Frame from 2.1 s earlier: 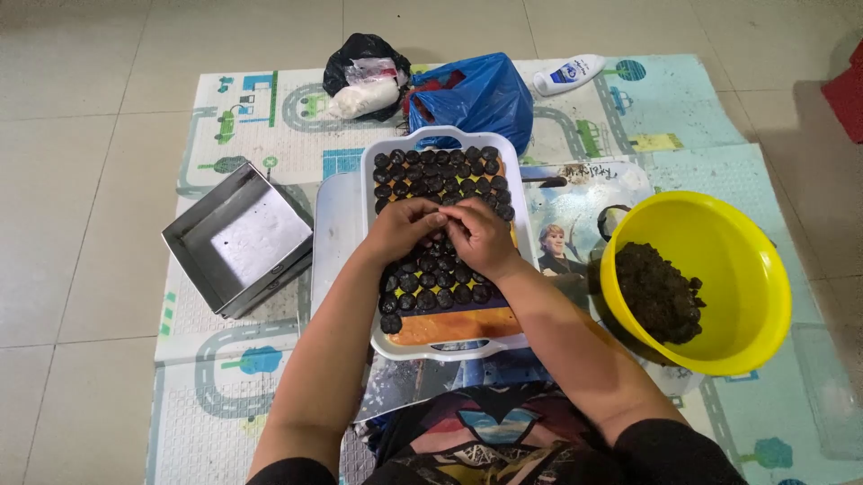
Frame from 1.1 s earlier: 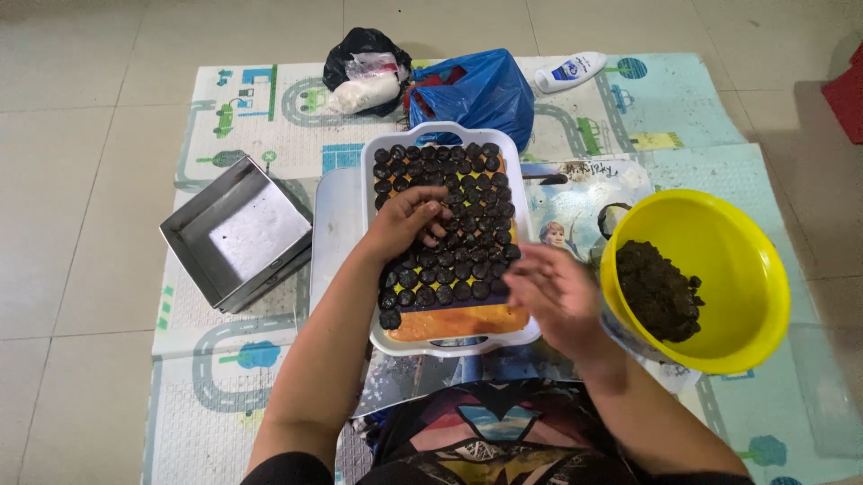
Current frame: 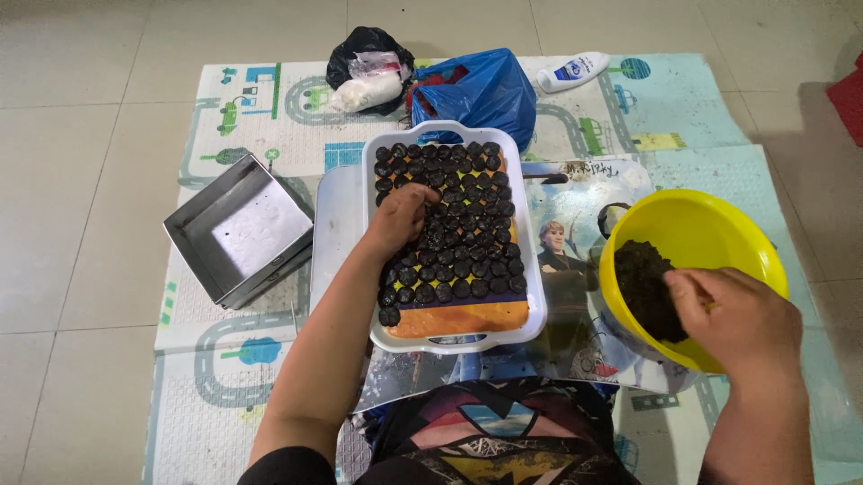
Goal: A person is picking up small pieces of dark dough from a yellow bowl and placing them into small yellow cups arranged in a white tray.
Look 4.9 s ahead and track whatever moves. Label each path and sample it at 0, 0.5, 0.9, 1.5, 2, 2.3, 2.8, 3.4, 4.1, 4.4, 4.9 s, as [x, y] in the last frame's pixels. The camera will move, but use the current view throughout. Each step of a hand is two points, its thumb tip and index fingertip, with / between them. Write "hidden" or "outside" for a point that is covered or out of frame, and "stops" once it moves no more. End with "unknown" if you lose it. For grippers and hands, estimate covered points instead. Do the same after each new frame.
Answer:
left hand: [417, 190]/[434, 200] [428, 199]/[438, 184] [449, 228]/[447, 227] [453, 222]/[451, 235] [451, 225]/[449, 235] [451, 221]/[445, 235] [447, 216]/[450, 224] [449, 218]/[449, 216] stops
right hand: [684, 284]/[688, 278] [461, 304]/[455, 278] [438, 238]/[434, 202] [445, 230]/[446, 202] [446, 229]/[446, 210] [441, 235]/[445, 208] [445, 232]/[448, 204] [452, 230]/[455, 204] [461, 220]/[463, 209] stops

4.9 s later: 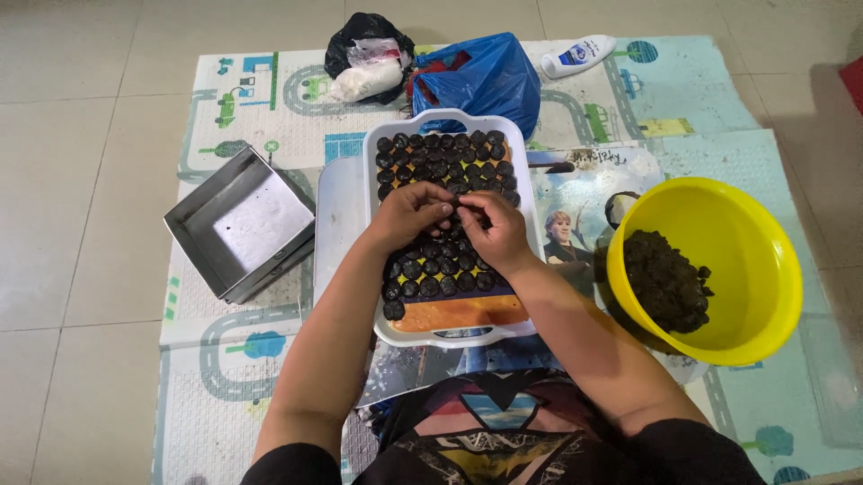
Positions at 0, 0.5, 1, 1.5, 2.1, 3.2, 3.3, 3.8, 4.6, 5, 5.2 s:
small dark dough piece: [454, 203] [452, 209] [456, 202] [453, 205] [454, 209] [410, 309] stops
left hand: [447, 209]/[448, 198] [447, 209]/[449, 202] [445, 206]/[447, 200] [446, 205]/[449, 202] [447, 207]/[449, 206] [414, 181]/[432, 182] [416, 181]/[432, 183] [415, 178]/[432, 182] [424, 183]/[434, 182] stops
right hand: [462, 208]/[460, 199] [461, 207]/[455, 201] [463, 209]/[463, 190] [462, 210]/[457, 202] [462, 212]/[455, 204] [416, 313]/[417, 305] [416, 312]/[417, 302] [445, 302]/[439, 273] [661, 288]/[665, 278] [642, 290]/[627, 260] [633, 280]/[634, 272]

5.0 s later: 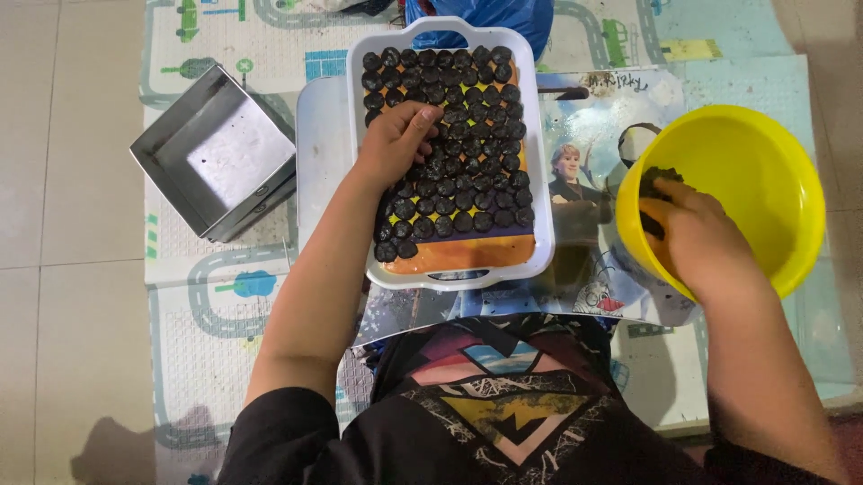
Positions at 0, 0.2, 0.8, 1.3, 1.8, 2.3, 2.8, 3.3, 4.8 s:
small dark dough piece: hidden hidden hidden hidden hidden hidden hidden [671, 231] [725, 218]
left hand: [429, 114]/[439, 118] [429, 114]/[439, 118] [433, 114]/[441, 120] [435, 115]/[442, 121] [436, 116]/[443, 122] [435, 118]/[443, 123] [438, 121]/[443, 127] [435, 121]/[443, 125] [441, 127]/[443, 126]
right hand: [656, 240]/[643, 207] [648, 230]/[650, 221] [658, 240]/[655, 227] [667, 256]/[666, 227] [688, 234]/[684, 206] [653, 247]/[651, 222] [648, 242]/[647, 230] [662, 235]/[662, 219] [708, 231]/[710, 207]

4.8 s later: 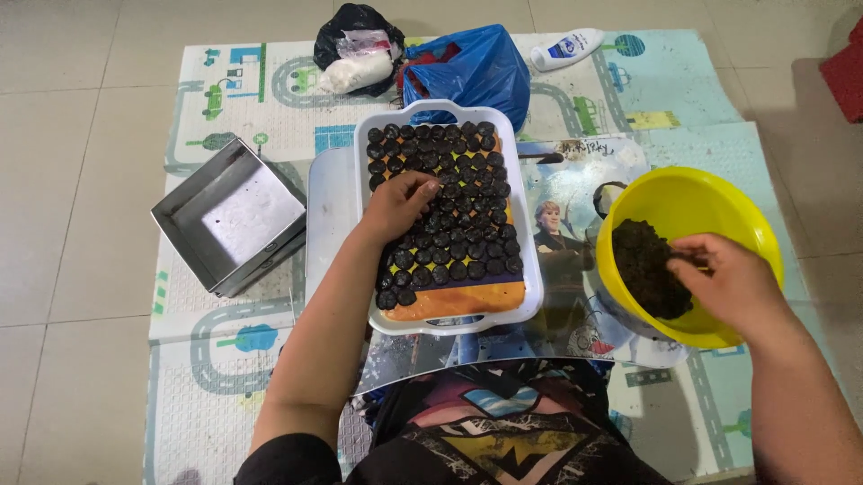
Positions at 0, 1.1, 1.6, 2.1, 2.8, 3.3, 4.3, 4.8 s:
small dark dough piece: [690, 259] hidden [693, 253] [699, 270] [720, 260] [737, 252] hidden hidden
left hand: [433, 189]/[435, 188] [433, 194]/[433, 190] [431, 193]/[432, 190] [432, 194]/[434, 191] [433, 194]/[434, 190] [433, 195]/[434, 191] [431, 188]/[435, 186] [440, 199]/[454, 195]
right hand: [678, 271]/[676, 250] [732, 236]/[723, 229] [685, 271]/[684, 246] [673, 262]/[697, 284] [692, 255]/[684, 237] [726, 257]/[722, 251] [526, 275]/[508, 272] [449, 209]/[441, 176]

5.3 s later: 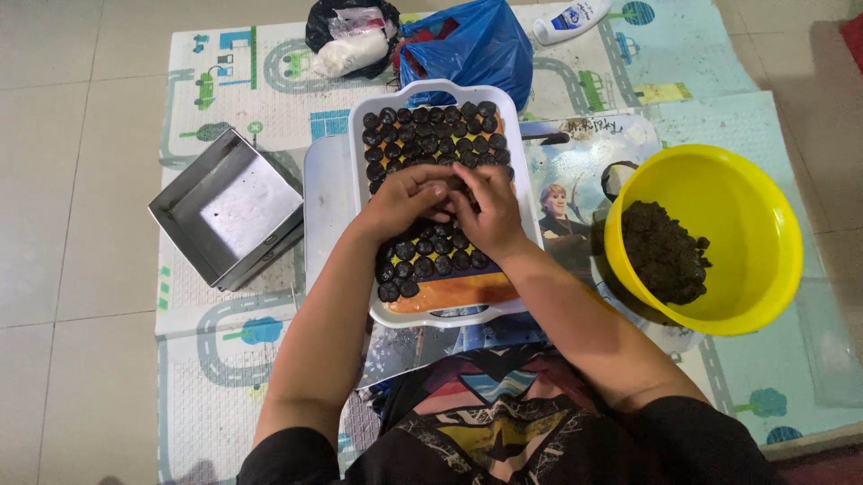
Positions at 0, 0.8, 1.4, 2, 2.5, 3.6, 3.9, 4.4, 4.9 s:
small dark dough piece: [452, 193] [451, 198] [431, 181] [428, 187] [425, 192] [443, 182] [443, 182] [436, 174] [434, 171]
left hand: [443, 188]/[451, 170] [442, 194]/[447, 182] [437, 189]/[442, 168] [424, 174]/[415, 194] [425, 175]/[422, 185] [434, 177]/[436, 191] [436, 174]/[433, 197] [427, 163]/[440, 182] [425, 168]/[430, 158]
right hand: [456, 192]/[456, 162] [452, 197]/[450, 186] [473, 211]/[482, 198] [739, 222]/[749, 205] [421, 219]/[421, 177] [431, 186]/[422, 161] [426, 192]/[421, 166] [431, 179]/[427, 162] [438, 168]/[433, 159]

